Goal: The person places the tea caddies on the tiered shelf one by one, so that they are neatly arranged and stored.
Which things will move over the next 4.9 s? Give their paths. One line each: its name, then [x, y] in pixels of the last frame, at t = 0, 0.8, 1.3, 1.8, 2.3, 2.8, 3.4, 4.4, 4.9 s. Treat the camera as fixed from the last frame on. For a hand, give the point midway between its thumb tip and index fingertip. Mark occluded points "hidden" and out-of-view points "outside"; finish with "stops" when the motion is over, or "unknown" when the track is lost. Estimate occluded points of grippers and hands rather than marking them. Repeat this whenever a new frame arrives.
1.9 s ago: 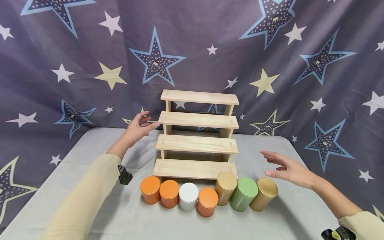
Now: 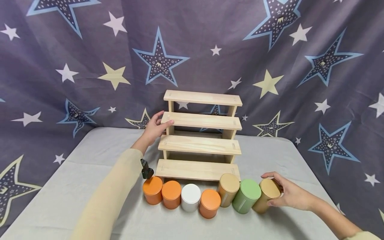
tall gold tea caddy: [267, 195] [273, 186] [277, 168] [274, 158] [269, 147] [264, 138] [251, 129] [232, 121] [223, 115]
right hand: [260, 189] [267, 176] [273, 159] [272, 148] [267, 138] [261, 129] [249, 120] [229, 110] [220, 104]

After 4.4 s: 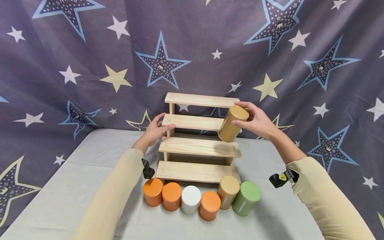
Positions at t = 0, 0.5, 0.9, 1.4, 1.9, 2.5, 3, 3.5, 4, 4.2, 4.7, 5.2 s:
tall gold tea caddy: [233, 123] [224, 118] [216, 114] [210, 111] [203, 111] [194, 109] [190, 109] [187, 109] stops
right hand: [230, 112] [220, 107] [213, 103] [206, 101] [199, 101] [191, 98] [185, 98] stops

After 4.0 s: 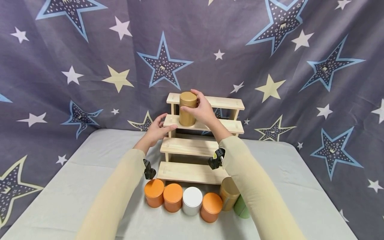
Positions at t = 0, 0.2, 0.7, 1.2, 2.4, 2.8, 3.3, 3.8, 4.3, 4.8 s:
right hand: [183, 98] [183, 98] [183, 99] [185, 99] [196, 111] [200, 117] [208, 128] [215, 141] [224, 158] [236, 173]

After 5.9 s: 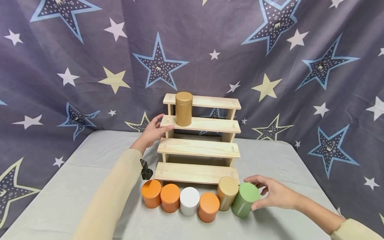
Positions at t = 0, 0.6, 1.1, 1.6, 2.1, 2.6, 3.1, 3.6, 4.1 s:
tall green tea caddy: [245, 200] [245, 199] [246, 199] [249, 196] [254, 185] [256, 178] [258, 167] [254, 160] [250, 155]
right hand: [243, 192] [238, 194] [239, 192] [244, 188] [248, 176] [251, 168] [255, 156] [250, 150] [247, 145]

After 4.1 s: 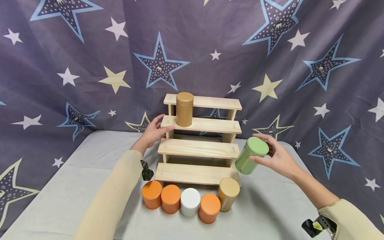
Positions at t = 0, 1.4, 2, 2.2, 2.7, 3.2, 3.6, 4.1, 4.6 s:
tall green tea caddy: [251, 155] [238, 135] [231, 127] [229, 122] [221, 114] [213, 110] [209, 111] [207, 111] [206, 111]
right hand: [248, 145] [235, 125] [227, 116] [225, 112] [218, 102] [209, 99] [205, 100] stops

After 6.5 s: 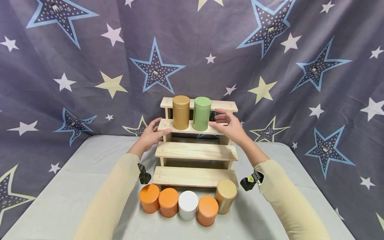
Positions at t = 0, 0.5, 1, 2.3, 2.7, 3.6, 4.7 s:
right hand: [209, 116] [215, 130] [220, 148] [228, 188] [225, 190] [222, 191] [224, 188]

